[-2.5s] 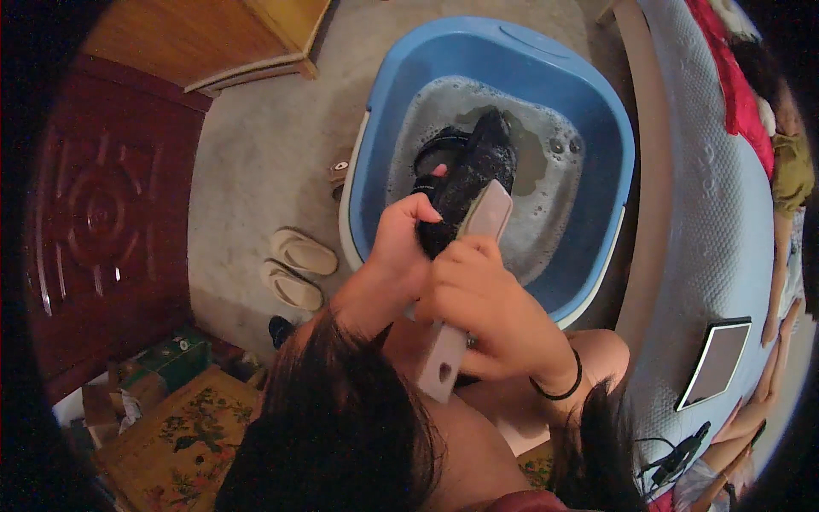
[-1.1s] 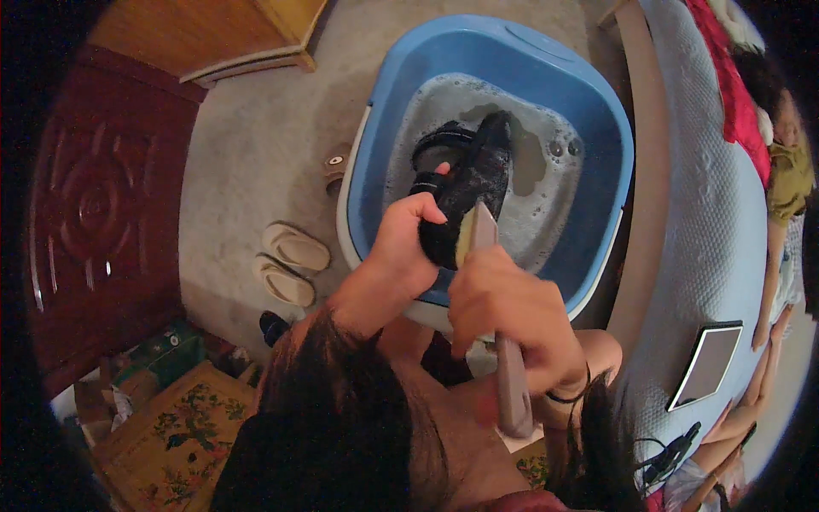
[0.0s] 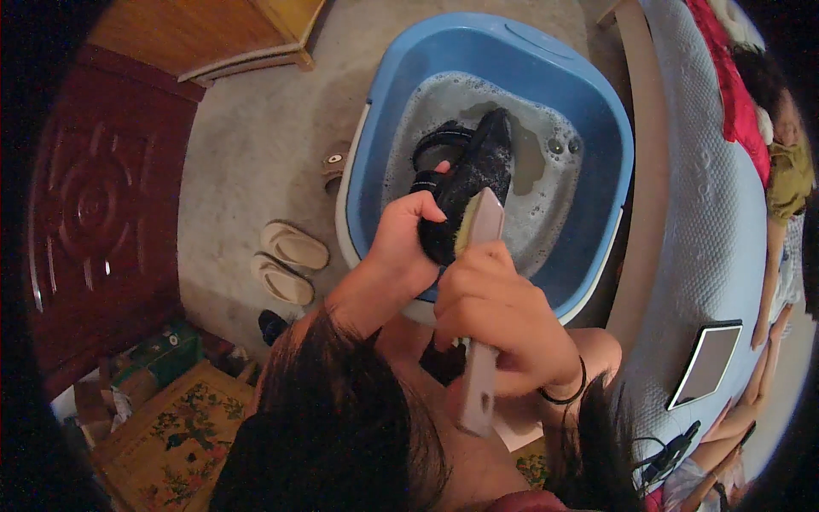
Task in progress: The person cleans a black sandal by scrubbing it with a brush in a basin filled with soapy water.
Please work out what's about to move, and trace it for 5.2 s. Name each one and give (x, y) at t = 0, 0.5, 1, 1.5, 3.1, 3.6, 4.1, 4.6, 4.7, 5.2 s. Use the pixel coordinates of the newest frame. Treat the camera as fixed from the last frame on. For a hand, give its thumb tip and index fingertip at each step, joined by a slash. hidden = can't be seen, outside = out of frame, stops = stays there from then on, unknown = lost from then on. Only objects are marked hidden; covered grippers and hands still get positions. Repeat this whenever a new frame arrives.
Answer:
pink long-handled scrub brush: (484, 250) (481, 250) (481, 250) (474, 264) (484, 266) (481, 307) (471, 292) (492, 251) (501, 234) (575, 218)
left hand: (439, 214)/(451, 168) (438, 215)/(452, 169) (440, 215)/(454, 166) (436, 211)/(456, 165) (438, 217)/(451, 169) (437, 215)/(453, 172) (436, 210)/(454, 169) (434, 207)/(453, 165) (437, 209)/(459, 166) (419, 194)/(459, 173)
right hand: (443, 377)/(452, 347) (439, 360)/(446, 330) (441, 375)/(451, 348) (430, 390)/(440, 359) (447, 402)/(479, 363) (482, 415)/(504, 391) (475, 405)/(501, 384) (472, 347)/(491, 333) (464, 309)/(478, 296) (608, 246)/(589, 225)

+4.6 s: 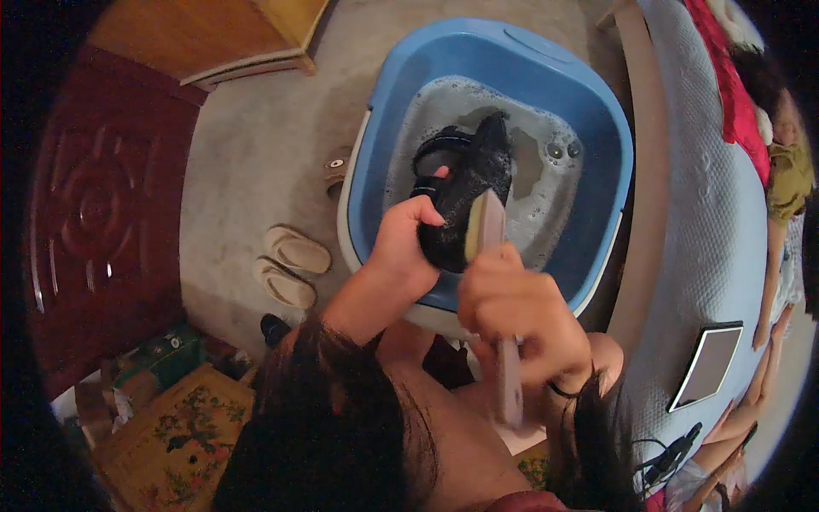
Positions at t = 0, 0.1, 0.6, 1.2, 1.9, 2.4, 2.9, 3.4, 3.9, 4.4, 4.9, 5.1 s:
black sandal: (466, 186) (470, 185) (474, 191) (478, 198) (472, 194) (477, 180) (480, 192) (467, 194) (477, 185) (483, 184) (474, 198) (478, 188)
pink long-handled scrub brush: (493, 253) (501, 237) (576, 221) (554, 257) (537, 195) (477, 244) (534, 210) (506, 213) (500, 225) (492, 234) (516, 213) (497, 229)
left hand: (436, 210)/(456, 168) (439, 212)/(461, 169) (422, 197)/(461, 176) (438, 208)/(466, 175) (431, 204)/(468, 178) (420, 204)/(449, 184) (428, 197)/(462, 183) (421, 200)/(456, 183) (428, 204)/(455, 181) (431, 207)/(456, 181) (439, 205)/(465, 186) (435, 205)/(458, 183)
right hand: (472, 349)/(491, 336) (464, 311)/(478, 299) (609, 250)/(590, 229) (614, 243)/(566, 258) (544, 272)/(564, 205) (519, 294)/(502, 248) (543, 276)/(533, 227) (535, 273)/(525, 224) (533, 284)/(522, 228) (527, 296)/(507, 239) (540, 288)/(527, 229) (540, 288)/(524, 233)

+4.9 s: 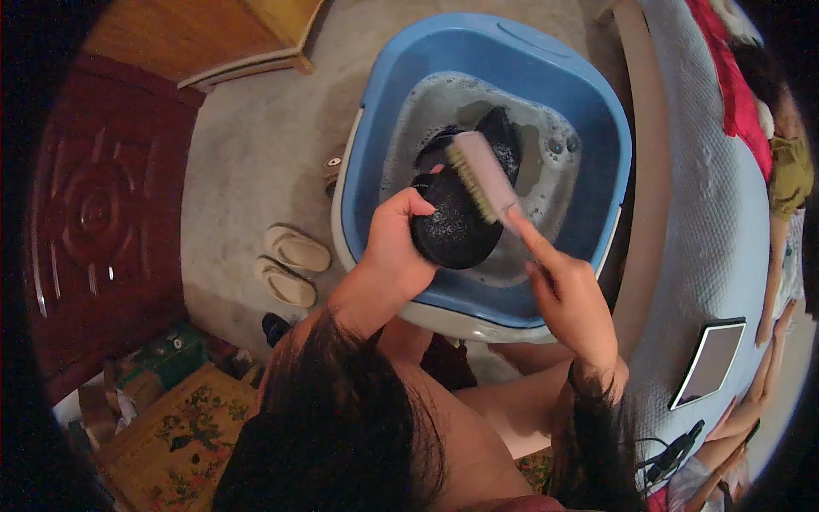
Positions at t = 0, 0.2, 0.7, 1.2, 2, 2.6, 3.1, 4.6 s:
black sandal: (462, 195) (466, 184) (465, 190) (465, 188) (464, 184) (457, 188) (465, 178) (460, 188)
pink long-handled scrub brush: (504, 209) (486, 225) (495, 217) (518, 200) (499, 221) (511, 208) (493, 222) (499, 220)
right hand: (531, 283)/(516, 224) (531, 284)/(513, 228) (527, 286)/(506, 232) (540, 264)/(529, 208) (540, 282)/(519, 225) (542, 280)/(523, 224) (535, 281)/(513, 227) (537, 288)/(518, 230)

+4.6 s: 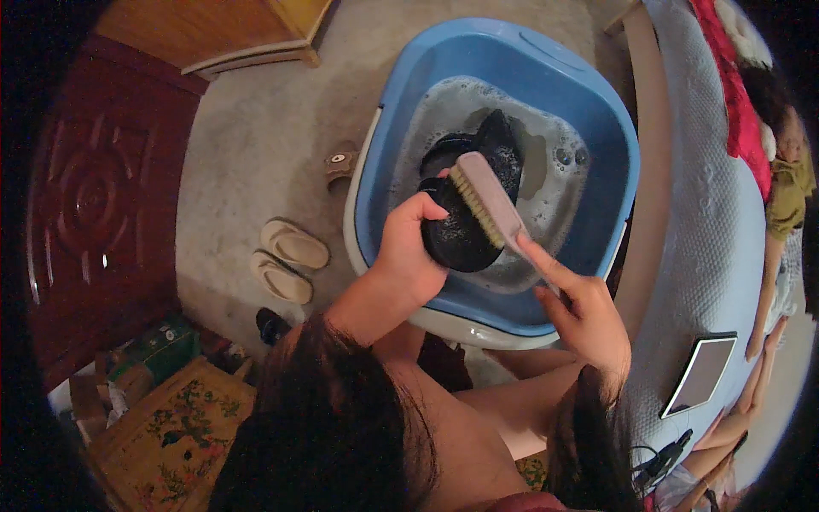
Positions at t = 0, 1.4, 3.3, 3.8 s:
right hand: (544, 298)/(529, 240) (545, 297)/(530, 242) (529, 285)/(526, 223) (530, 290)/(519, 230)

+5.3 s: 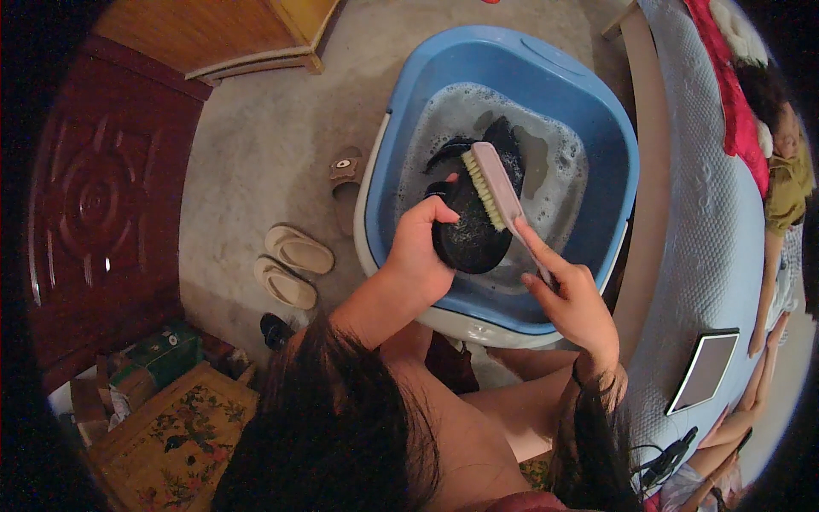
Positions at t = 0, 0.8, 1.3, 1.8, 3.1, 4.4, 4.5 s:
black sandal: (475, 200) (472, 201) (507, 191) (500, 195) (566, 231) (543, 208) (547, 210)
pink long-handled scrub brush: (512, 215) (499, 220) (473, 214) (447, 214) (525, 248) (475, 194) (479, 193)
blue plastic basin: (498, 184) (498, 184) (498, 184) (498, 184) (529, 198) (477, 198) (477, 200)
left hand: (452, 213)/(464, 180) (453, 199)/(470, 186) (475, 205)/(485, 204) (464, 194)/(471, 190) (534, 238)/(536, 236) (500, 191)/(496, 197) (498, 194)/(495, 200)
right hand: (533, 282)/(523, 222) (507, 298)/(508, 227) (481, 305)/(473, 238) (585, 225)/(575, 221) (580, 243)/(565, 243) (426, 368)/(432, 338) (428, 370)/(433, 341)

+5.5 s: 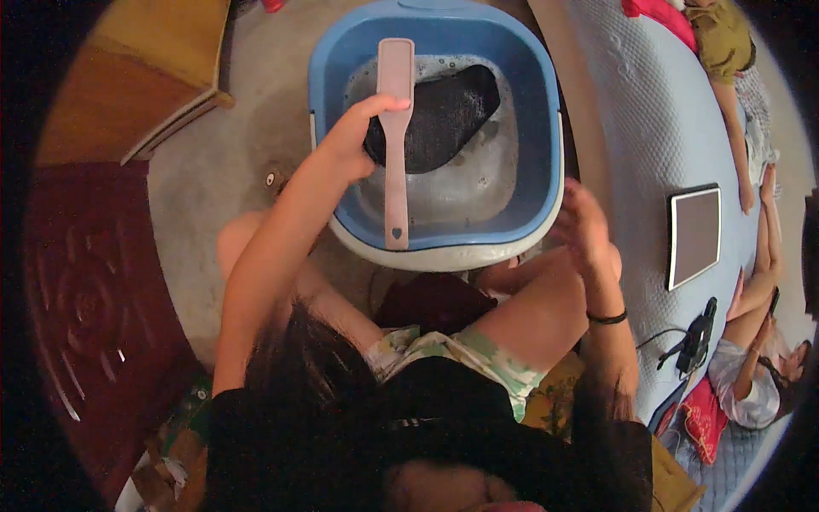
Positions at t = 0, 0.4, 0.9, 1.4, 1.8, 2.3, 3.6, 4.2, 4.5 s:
black sandal: (438, 118) (447, 115) (443, 104) (439, 106) (441, 120) (435, 110) (425, 138) (434, 142) (436, 140)
pink long-handled scrub brush: (395, 123) (408, 112) (405, 100) (395, 112) (379, 131) (387, 123) (463, 130) (457, 151) (430, 171)
left hand: (409, 103)/(419, 107) (420, 92)/(431, 93) (416, 86)/(423, 83) (403, 88)/(411, 90) (392, 107)/(401, 112) (394, 99)/(403, 103) (376, 113)/(403, 116) (378, 116)/(402, 119) (377, 120)/(401, 123)
right hand: (573, 198)/(554, 188) (531, 181)/(575, 146) (523, 187)/(572, 140) (539, 197)/(568, 139) (626, 255)/(614, 213) (532, 141)/(509, 134) (474, 166)/(460, 125) (478, 176)/(465, 138) (465, 194)/(448, 149)

